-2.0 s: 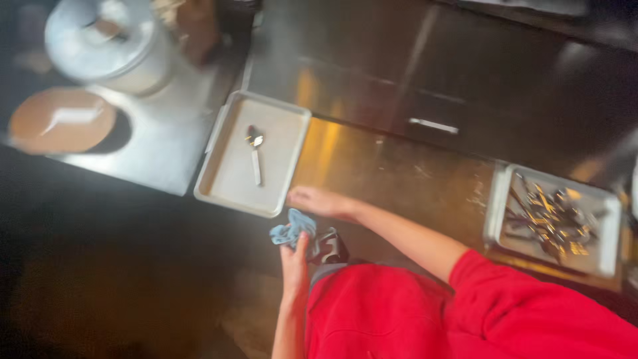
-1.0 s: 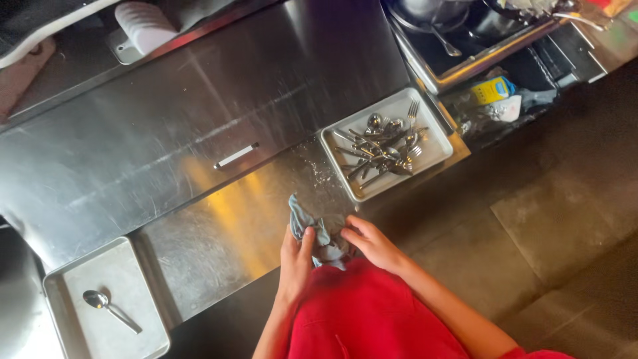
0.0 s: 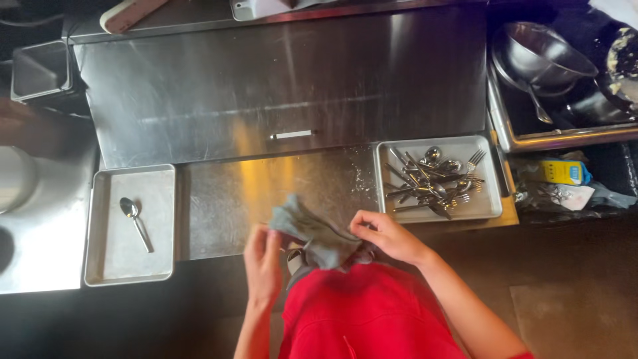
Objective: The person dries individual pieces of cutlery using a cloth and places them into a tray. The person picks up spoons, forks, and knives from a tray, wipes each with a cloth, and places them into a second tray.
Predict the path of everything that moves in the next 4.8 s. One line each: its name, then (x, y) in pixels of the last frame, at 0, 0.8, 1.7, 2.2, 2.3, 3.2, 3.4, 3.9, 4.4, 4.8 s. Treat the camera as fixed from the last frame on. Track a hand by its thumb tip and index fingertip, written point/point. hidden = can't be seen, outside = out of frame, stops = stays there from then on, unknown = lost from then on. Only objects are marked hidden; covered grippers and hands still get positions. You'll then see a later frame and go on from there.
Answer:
blue-grey cloth: (319, 237) (250, 212) (336, 235) (340, 234) (344, 236) (367, 211) (406, 175) (424, 176) (394, 208) (371, 224)
metal spoon: hidden hidden hidden hidden hidden (452, 179) (437, 185) (437, 175) (417, 195) (402, 198)
left hand: (274, 231)/(280, 240) (198, 200)/(190, 189) (350, 246)/(358, 224) (340, 210)/(343, 226) (340, 208)/(348, 218) (367, 202)/(367, 191) (407, 180)/(409, 163) (430, 189)/(425, 179) (397, 221)/(384, 220) (377, 233)/(368, 234)
right hand: (350, 229)/(354, 236) (287, 249)/(282, 258) (341, 246)/(328, 232) (452, 200)/(446, 200) (447, 194)/(450, 194) (483, 170)/(478, 166) (468, 170)/(460, 169) (457, 166)/(447, 168) (433, 174)/(426, 181) (422, 167)/(415, 173)

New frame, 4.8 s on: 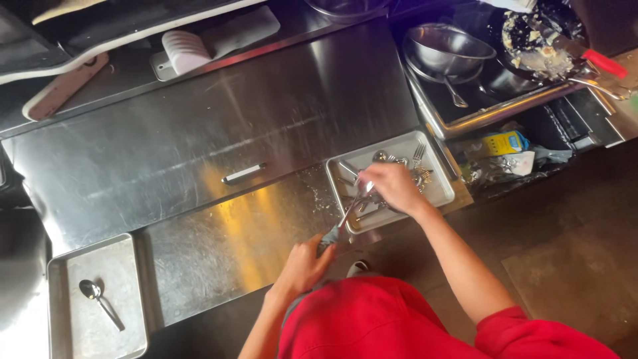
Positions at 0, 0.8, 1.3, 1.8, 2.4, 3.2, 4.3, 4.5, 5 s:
blue-grey cloth: (330, 239) (323, 222) (274, 239) (256, 257) (259, 266) (245, 255) (239, 250) (236, 249) (216, 258)
metal spoon: (352, 207) (333, 205) (264, 199) (246, 212) (280, 213) (255, 253) (250, 254) (250, 256) (231, 264)
left hand: (337, 247)/(330, 250) (329, 232)/(321, 238) (276, 224)/(290, 240) (258, 238)/(267, 252) (264, 267)/(271, 282) (246, 240)/(256, 229) (243, 239)/(247, 254) (238, 237)/(245, 258) (220, 248)/(221, 262)
right hand: (360, 174)/(357, 181) (333, 178)/(331, 189) (289, 273)/(281, 244) (285, 264)/(280, 244) (274, 213)/(267, 226) (260, 262)/(262, 283) (256, 264)/(261, 287) (260, 265)/(262, 285) (241, 272)/(249, 294)

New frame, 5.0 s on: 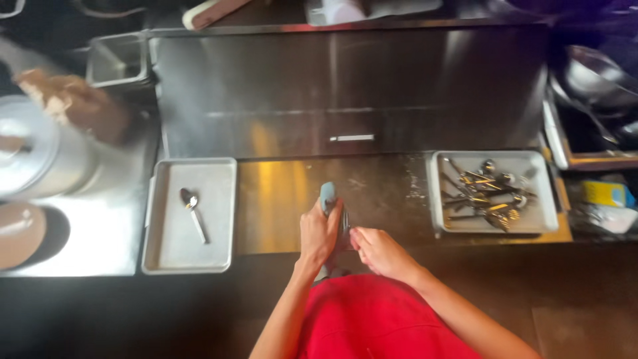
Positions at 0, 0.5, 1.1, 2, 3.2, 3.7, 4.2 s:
blue-grey cloth: (331, 209) (239, 289) (230, 322) (370, 257) (429, 245) (441, 243) (440, 242)
metal spoon: (340, 219) (280, 230) (196, 210) (205, 208) stops
metal fork: hidden hidden hidden hidden (491, 213) (492, 215) (511, 218)
left hand: (340, 201)/(333, 214) (228, 278)/(242, 276) (222, 320)/(236, 320) (375, 236)/(379, 221) (431, 239)/(424, 230) (444, 233)/(433, 221) (442, 232)/(438, 224)
right hand: (355, 229)/(356, 252) (274, 235)/(273, 237) (187, 219)/(203, 208) (382, 266)/(381, 264) (533, 200)/(545, 209) (523, 210)/(520, 212) (545, 214)/(539, 209)

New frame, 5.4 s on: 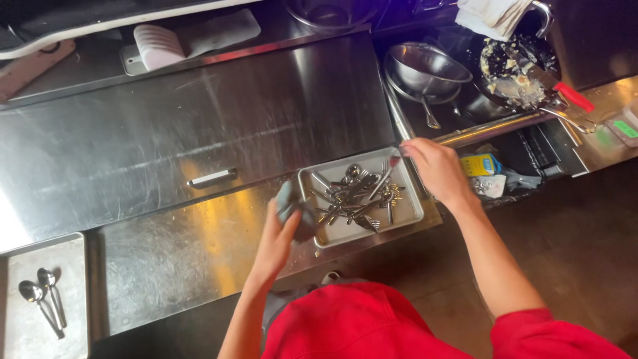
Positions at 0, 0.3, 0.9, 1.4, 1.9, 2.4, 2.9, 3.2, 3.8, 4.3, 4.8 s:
blue-grey cloth: (295, 210) (350, 159) (360, 191) (346, 216) (320, 224) (298, 235) (212, 261) (200, 245) (207, 252) (162, 246) (78, 252)
metal fork: (382, 181) (354, 166) (365, 176) (347, 198) (309, 187) (296, 206) (246, 231) (216, 259) (203, 269) (180, 271) (163, 283)
left hand: (298, 213)/(293, 198) (359, 171)/(350, 151) (369, 205)/(359, 194) (354, 226)/(347, 216) (325, 223)/(319, 217) (312, 248)/(303, 239) (188, 259)/(220, 241) (193, 258)/(186, 228) (209, 254)/(206, 254) (175, 250)/(165, 245) (79, 254)/(71, 253)
right hand: (408, 150)/(399, 146) (366, 143)/(359, 146) (380, 145)/(373, 148) (365, 170)/(359, 152) (337, 240)/(343, 242) (296, 214)/(287, 221) (249, 239)/(250, 252) (224, 265)/(225, 285) (202, 277)/(207, 300) (188, 283)/(190, 300) (171, 293)/(174, 307)

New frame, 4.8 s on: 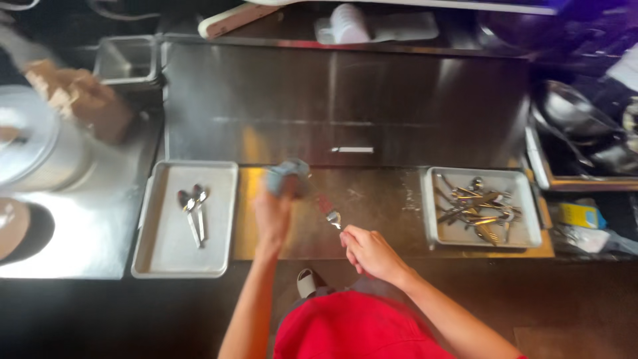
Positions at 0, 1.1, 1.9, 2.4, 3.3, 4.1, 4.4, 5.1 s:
blue-grey cloth: (288, 177) (220, 295) (387, 253) (424, 253) (430, 215) (509, 207) (507, 219) (508, 183)
metal fork: (338, 225) (208, 218) stops
metal table knife: hidden hidden hidden hidden (491, 202) (520, 187) (522, 190) (510, 194)
left hand: (292, 178)/(280, 175) (217, 293)/(216, 288) (392, 257)/(387, 245) (429, 253)/(421, 243) (437, 219)/(426, 210) (515, 210)/(506, 193) (511, 222)/(503, 205) (516, 187)/(500, 171)
right hand: (345, 236)/(342, 249) (202, 230)/(201, 226) (419, 253)/(417, 254) (509, 202)/(504, 202) (518, 179)/(509, 182) (551, 155)/(539, 157) stops

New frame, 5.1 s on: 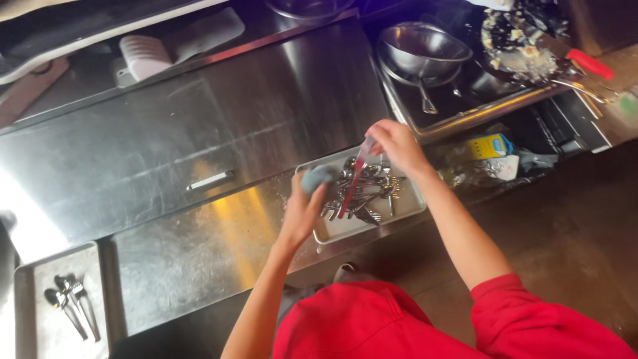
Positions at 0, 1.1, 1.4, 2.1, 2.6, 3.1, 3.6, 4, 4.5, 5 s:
blue-grey cloth: (319, 181) (313, 221) (289, 227) (230, 259) (190, 268) (154, 256) (139, 286) (150, 270) (123, 274) (168, 278)
metal table knife: (355, 177) (307, 182) (281, 189) (212, 233) (191, 263) (175, 283) (161, 282) (159, 286) (159, 310) (192, 321)
left hand: (323, 184)/(312, 169) (321, 220)/(313, 207) (294, 229)/(286, 217) (238, 267)/(225, 251) (194, 274)/(192, 269) (153, 254)/(154, 246) (134, 288)/(155, 270) (152, 273)/(153, 266) (126, 273)/(124, 271) (176, 283)/(169, 272)
right hand: (372, 128)/(368, 130) (354, 163)/(353, 169) (307, 245)/(300, 241) (244, 277)/(242, 278) (214, 304)/(216, 298) (193, 317)/(197, 323) (190, 314)/(190, 320) (176, 325)/(182, 336) (189, 324)/(189, 316) (197, 294)/(198, 299)

